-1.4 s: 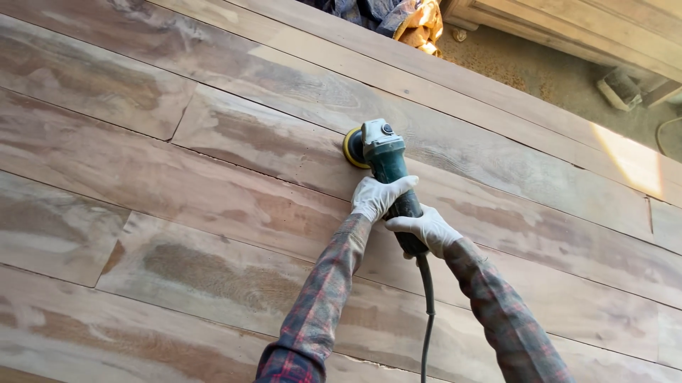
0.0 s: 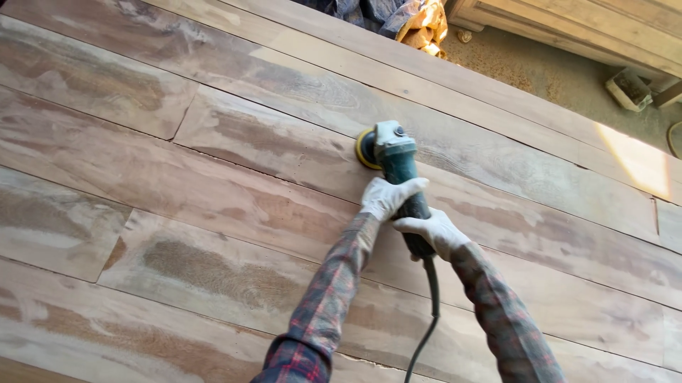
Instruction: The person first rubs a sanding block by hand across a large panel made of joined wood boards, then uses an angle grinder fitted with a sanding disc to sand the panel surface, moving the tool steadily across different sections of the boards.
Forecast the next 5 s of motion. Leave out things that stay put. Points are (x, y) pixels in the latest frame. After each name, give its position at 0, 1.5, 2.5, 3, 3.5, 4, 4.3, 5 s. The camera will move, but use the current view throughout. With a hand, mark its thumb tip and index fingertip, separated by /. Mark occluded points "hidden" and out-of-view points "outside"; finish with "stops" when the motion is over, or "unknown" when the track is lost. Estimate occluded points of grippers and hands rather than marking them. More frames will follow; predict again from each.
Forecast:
teal angle grinder with yellow sanding disc: (401, 174) (416, 188) (414, 195) (547, 270) outside outside outside outside
left hand: (424, 184)/(404, 191) (439, 201)/(412, 205) (439, 208)/(426, 219) (571, 280)/(541, 288) outside/(654, 371) outside outside outside
right hand: (398, 224)/(405, 228) (408, 239)/(415, 245) (413, 250)/(419, 248) (559, 315)/(539, 315) outside outside outside outside

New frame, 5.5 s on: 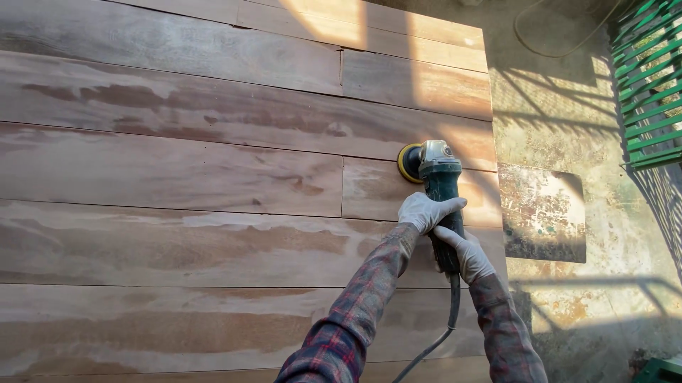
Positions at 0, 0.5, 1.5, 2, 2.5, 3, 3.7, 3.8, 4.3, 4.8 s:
teal angle grinder with yellow sanding disc: (442, 194) (401, 177) (452, 189) (386, 178) (465, 193) (450, 188) (377, 182) (403, 181) (443, 186) (363, 171)
left hand: (463, 203)/(433, 212) (422, 181)/(403, 195) (473, 201)/(441, 208) (410, 187)/(395, 196) (485, 204)/(455, 210) (471, 204)/(446, 212) (397, 191)/(385, 199) (423, 192)/(407, 201) (463, 200)/(441, 209) (385, 183)/(374, 190)
right hand: (441, 226)/(434, 232) (406, 217)/(407, 222) (450, 228)/(447, 239) (393, 221)/(395, 224) (457, 231)/(452, 240) (446, 229)/(443, 236) (379, 229)/(382, 230) (402, 228)/(402, 231) (438, 226)/(434, 234) (368, 217)/(372, 221)

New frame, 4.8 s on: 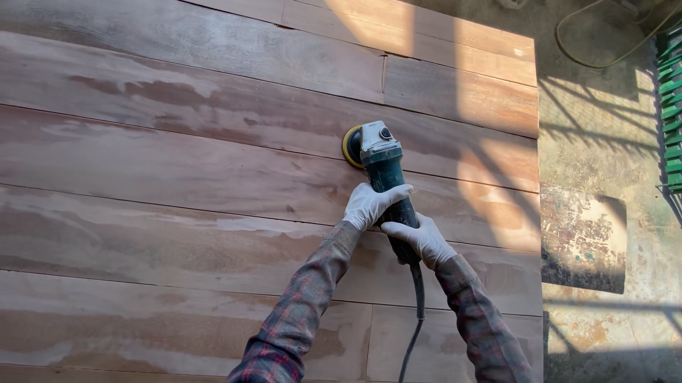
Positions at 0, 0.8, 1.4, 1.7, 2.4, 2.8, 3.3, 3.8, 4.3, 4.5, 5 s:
teal angle grinder with yellow sanding disc: (387, 178) (414, 179) (467, 199) (482, 213) (440, 214) (450, 202) (499, 222) (470, 201) (508, 203) (472, 190) (367, 154)
left hand: (410, 191)/(396, 196) (439, 191)/(420, 200) (489, 214)/(458, 219) (505, 228)/(471, 234) (465, 228)/(446, 234) (472, 215)/(451, 223) (524, 240)/(495, 247) (497, 213)/(472, 222) (533, 219)/(500, 222) (497, 206)/(468, 213) (392, 159)/(385, 169)
right hand: (390, 225)/(393, 228) (420, 227)/(421, 232) (458, 240)/(451, 242) (477, 260)/(473, 259) (443, 265)/(444, 262) (449, 253)/(450, 249) (496, 271)/(493, 269) (471, 251)/(471, 247) (501, 247)/(497, 252) (466, 237)/(464, 240) (380, 202)/(386, 198)

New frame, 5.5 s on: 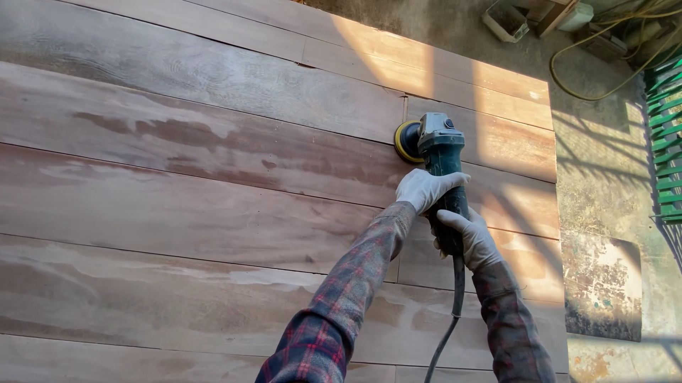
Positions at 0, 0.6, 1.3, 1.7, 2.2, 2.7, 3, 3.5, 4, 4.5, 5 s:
teal angle grinder with yellow sanding disc: (443, 167) (441, 159) (439, 159) (439, 158) (427, 158) (418, 155) (414, 154) (399, 153) (413, 149) (437, 150) (439, 144)
left hand: (465, 177)/(436, 192) (461, 181)/(435, 187) (461, 173)/(438, 177) (460, 172)/(435, 177) (450, 171)/(427, 177) (440, 170)/(419, 174) (436, 169)/(413, 174) (421, 165)/(402, 170) (435, 162)/(412, 171) (458, 165)/(430, 174) (460, 157)/(433, 167)
right hand: (443, 212)/(436, 211) (433, 207)/(429, 208) (434, 205)/(452, 181) (431, 203)/(443, 180) (424, 204)/(435, 177) (414, 203)/(428, 175) (409, 203)/(420, 177) (395, 200)/(408, 171) (408, 197)/(420, 170) (429, 196)/(441, 174) (433, 188)/(441, 170)

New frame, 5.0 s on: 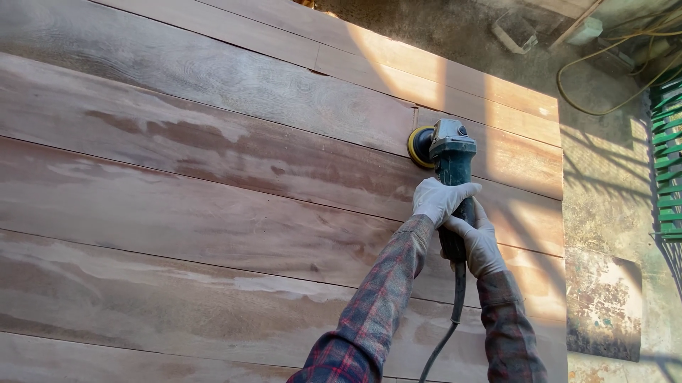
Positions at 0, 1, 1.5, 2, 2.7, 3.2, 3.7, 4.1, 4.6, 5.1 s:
teal angle grinder with yellow sanding disc: (454, 172) (456, 124) (457, 121) (451, 120) (456, 121) (456, 146) (443, 166) (441, 169) (472, 177) (495, 183)
left hand: (476, 188)/(446, 195) (478, 132)/(454, 145) (478, 131)/(453, 146) (472, 130)/(445, 143) (477, 133)/(454, 143) (476, 157)/(448, 169) (464, 181)/(436, 191) (461, 184)/(435, 195) (493, 194)/(460, 201) (516, 201)/(484, 208)
right hand: (447, 218)/(455, 199) (450, 158)/(453, 149) (451, 156)/(455, 146) (446, 154)/(450, 144) (450, 155)/(452, 146) (450, 184)/(453, 171) (433, 209)/(439, 194) (430, 213)/(436, 198) (459, 221)/(466, 207) (480, 227)/(486, 217)

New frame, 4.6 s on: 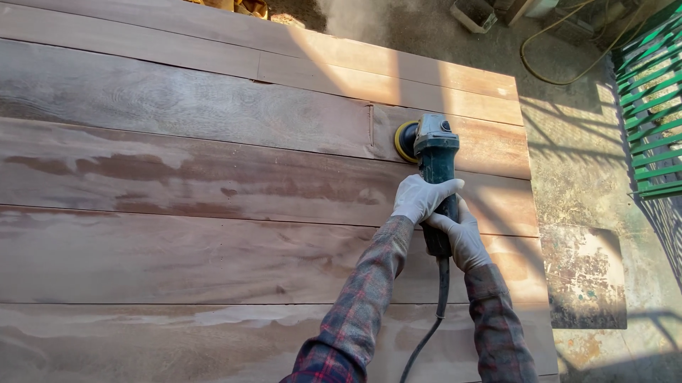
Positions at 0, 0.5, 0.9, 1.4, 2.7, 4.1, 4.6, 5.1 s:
teal angle grinder with yellow sanding disc: (438, 168) (462, 172) (416, 167) (408, 166) (410, 165) (410, 155) (398, 151) (414, 152)
left hand: (460, 183)/(432, 193) (483, 188)/(456, 197) (437, 183)/(412, 192) (428, 184)/(414, 187) (430, 179)/(413, 185) (430, 168)/(406, 178) (422, 166)/(398, 176) (434, 166)/(409, 178)
right hand: (429, 215)/(436, 199) (450, 218)/(457, 207) (409, 213)/(416, 194) (400, 219)/(407, 194) (404, 211)/(410, 190) (403, 202)/(408, 185) (396, 200)/(401, 183) (406, 195)/(411, 183)

